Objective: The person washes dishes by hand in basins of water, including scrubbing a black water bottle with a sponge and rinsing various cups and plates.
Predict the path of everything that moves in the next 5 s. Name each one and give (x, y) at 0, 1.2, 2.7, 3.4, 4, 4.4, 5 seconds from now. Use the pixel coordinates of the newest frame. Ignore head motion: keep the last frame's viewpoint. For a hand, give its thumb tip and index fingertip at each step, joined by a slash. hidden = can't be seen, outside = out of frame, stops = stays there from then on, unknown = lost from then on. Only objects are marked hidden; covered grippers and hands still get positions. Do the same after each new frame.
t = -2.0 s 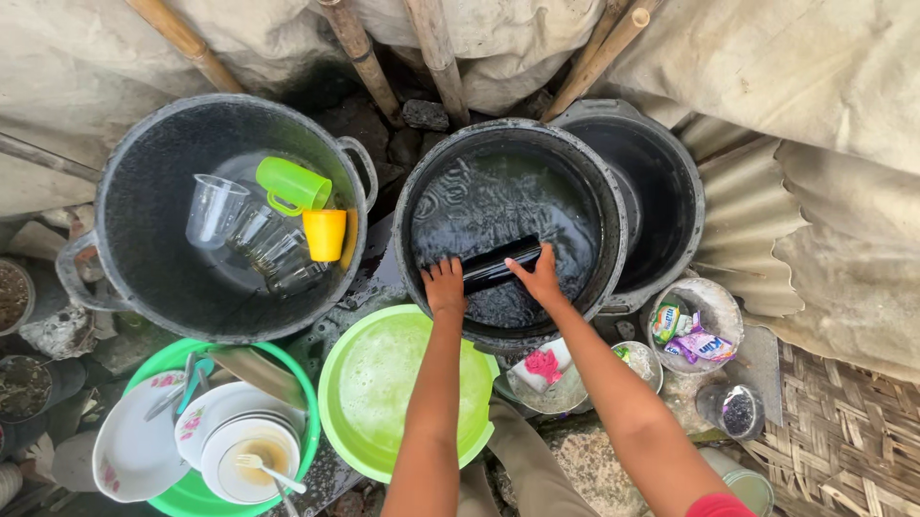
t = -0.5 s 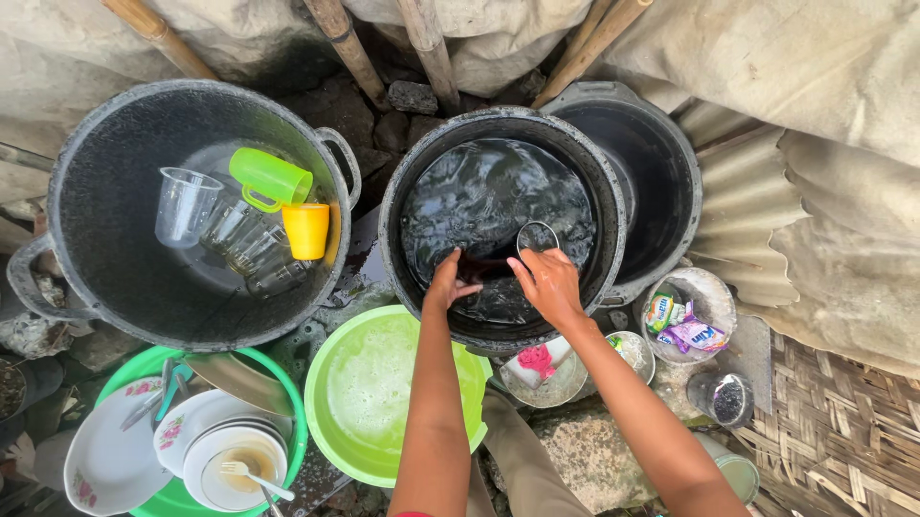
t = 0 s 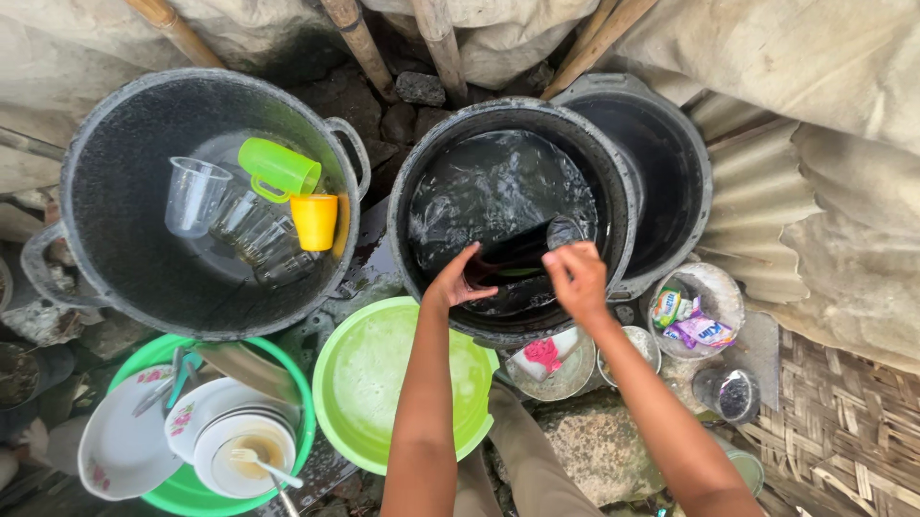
black water bottle: (517, 256) (497, 247) (511, 245) (451, 237) (458, 284) (328, 317) (257, 193)
left hand: (475, 242)/(485, 249) (468, 231)/(447, 210) (455, 241)/(470, 236) (422, 239)/(377, 209) (473, 314)/(407, 283) (288, 325)/(236, 316) (299, 457)/(304, 432)
right hand: (546, 257)/(553, 262) (551, 240)/(540, 240) (519, 256)/(540, 270) (523, 238)/(512, 247) (510, 248)/(482, 247) (402, 302)/(392, 300) (295, 209)/(285, 212)

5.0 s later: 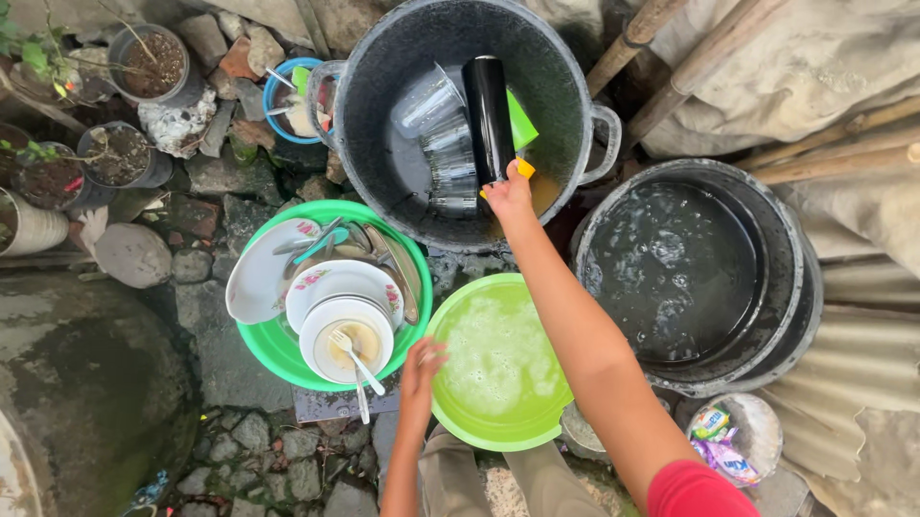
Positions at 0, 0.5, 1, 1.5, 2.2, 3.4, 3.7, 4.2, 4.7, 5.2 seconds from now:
black water bottle: (490, 121) (481, 114) (477, 107) stops
mint green cup: hidden hidden hidden hidden hidden (313, 255) (308, 243) (306, 235) (309, 243) (313, 241)
teal and metal utensils: (319, 241) (319, 241) (319, 241) (319, 241) (319, 241) (305, 228) (300, 213) (304, 196) (300, 208) (313, 216)
left hand: (430, 354)/(433, 336) (388, 362)/(388, 345) (340, 247)/(334, 248) (331, 259)/(334, 267) (316, 282)/(331, 283) (307, 267)/(305, 248) (309, 253)/(297, 232) (319, 243)/(294, 219) (322, 250)/(297, 227) (312, 255)/(287, 228)
right hand: (514, 151)/(499, 149) (496, 147)/(499, 147) (574, 235)/(567, 216) (576, 350)/(573, 333) (550, 391)/(545, 379) (544, 407)/(536, 397) (542, 407)/(534, 397) (521, 389)/(513, 388) (322, 210)/(283, 190) (340, 216)/(335, 214)

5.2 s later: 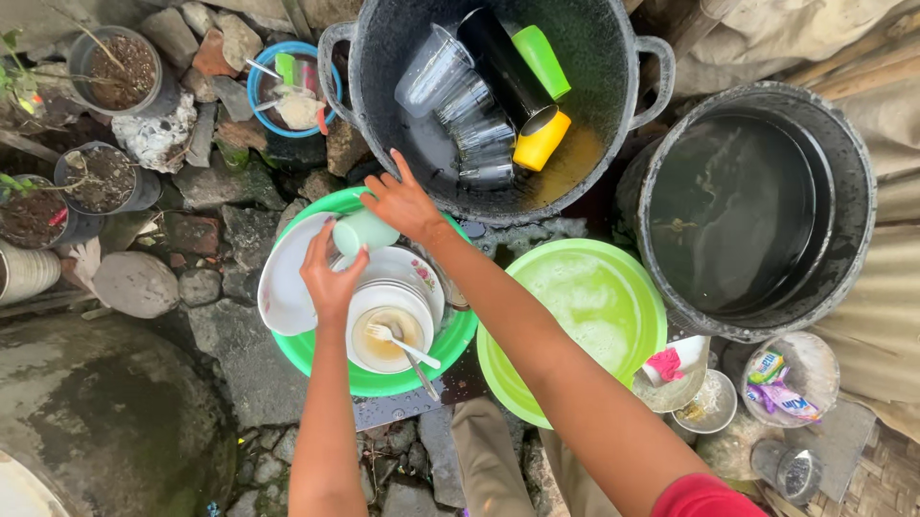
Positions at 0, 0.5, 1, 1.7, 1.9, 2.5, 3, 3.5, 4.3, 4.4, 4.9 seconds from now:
mint green cup: (364, 233) (336, 270) (363, 315) (461, 364) (455, 371) (441, 391) (447, 396) (502, 440) outside outside outside
pink sponge: (664, 363) (664, 363) (664, 363) (668, 352) (667, 347) (680, 342) (688, 350) (819, 426) outside outside hidden
left hand: (364, 248)/(334, 222) (314, 283)/(298, 263) (353, 329)/(320, 310) (432, 355)/(445, 325) (425, 370)/(440, 336) (413, 398)/(426, 363) (412, 405)/(430, 367) (452, 443)/(479, 396) outside outside outside
right hand: (381, 203)/(375, 202) (397, 233)/(377, 220) (579, 345)/(578, 322) (667, 356)/(669, 333) (662, 356)/(672, 335) (671, 342)/(685, 329) (685, 343)/(683, 336) (846, 399)/(816, 379) outside outside outside

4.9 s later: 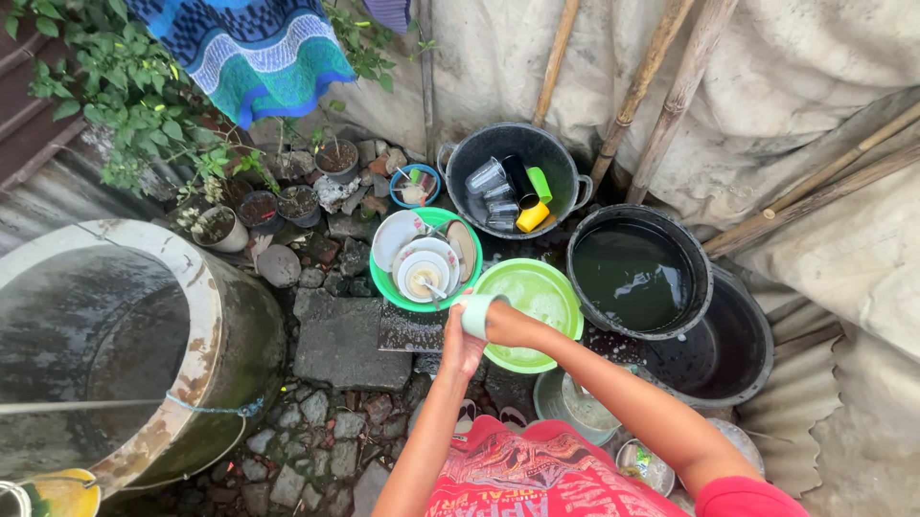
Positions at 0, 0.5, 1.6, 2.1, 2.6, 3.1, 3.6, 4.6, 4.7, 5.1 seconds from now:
mint green cup: (479, 314) (490, 316) (519, 305) (522, 293) (534, 295) (538, 302) (551, 311) (527, 310) (521, 313) (535, 313)
pink sponge: hidden hidden hidden (541, 320) (571, 292) (559, 283) (554, 279) (545, 279) (523, 282) (560, 291)
left hand: (460, 304)/(472, 289) (468, 296)/(475, 292) (502, 282)/(511, 283) (491, 274)/(513, 264) (507, 282)/(533, 282) (522, 287)/(540, 278) (539, 299)/(551, 300) (514, 286)/(530, 281) (516, 291)/(532, 284) (518, 290)/(537, 283)
right hand: (478, 327)/(466, 317) (489, 332)/(476, 321) (517, 330)/(505, 314) (543, 280)/(530, 280) (563, 279)/(563, 279) (543, 284)/(542, 274) (541, 270)/(532, 280) (530, 275)/(532, 271) (517, 281)/(524, 277) (546, 291)/(553, 279)

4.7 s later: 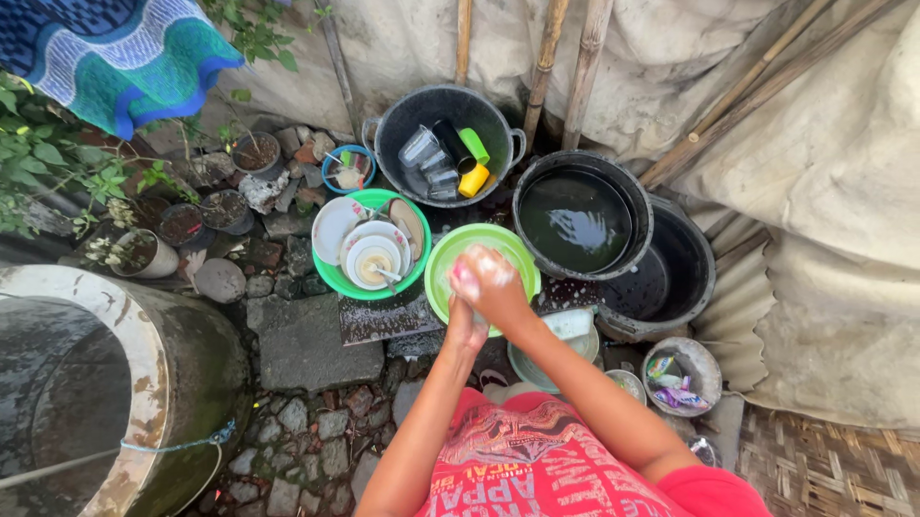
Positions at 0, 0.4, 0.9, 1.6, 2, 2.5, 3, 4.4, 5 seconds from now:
mint green cup: (471, 297) (485, 294) (486, 297) (495, 285) (500, 288) (491, 313) (491, 318) (424, 326) (397, 367)
pink sponge: (463, 273) (502, 274) (496, 276) (503, 250) (532, 259) (503, 312) hidden (570, 335) (540, 332)
left hand: (463, 275)/(478, 265) (464, 274)/(483, 263) (469, 276)/(486, 266) (468, 271)/(488, 264) (477, 276)/(506, 278) (500, 342)/(494, 280) (504, 337)/(502, 293) (441, 332)/(409, 318) (404, 373)/(381, 353)
right hand: (459, 269)/(466, 264) (491, 274)/(495, 261) (489, 276)/(489, 263) (516, 254)/(510, 242) (528, 253)/(529, 244) (494, 324)/(486, 312) (480, 328)/(475, 315) (577, 332)/(583, 318) (481, 340)/(490, 326)

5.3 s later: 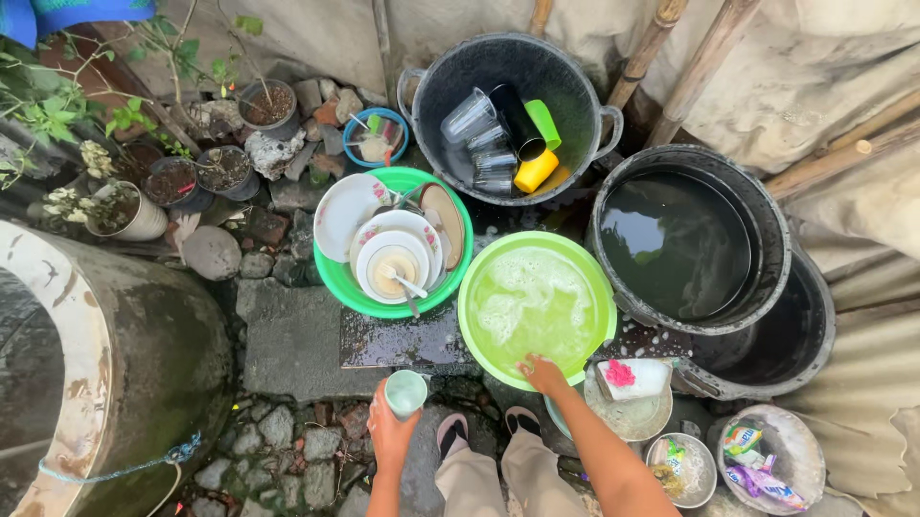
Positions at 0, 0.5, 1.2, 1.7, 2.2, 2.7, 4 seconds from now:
mint green cup: (405, 392) (434, 375) (433, 351) (430, 354) (431, 348) (426, 347) (538, 331)
left hand: (420, 407)/(387, 377) (444, 392)/(417, 359) (447, 368)/(420, 339) (436, 349)/(417, 347) (424, 337)/(432, 341) (445, 359)/(416, 339) (513, 332)/(544, 311)
right hand: (513, 361)/(523, 349) (538, 334)/(534, 334) (520, 310)/(518, 302) (475, 322)/(468, 315) (484, 321)/(472, 325) (527, 323)/(528, 321) (537, 350)/(537, 343)

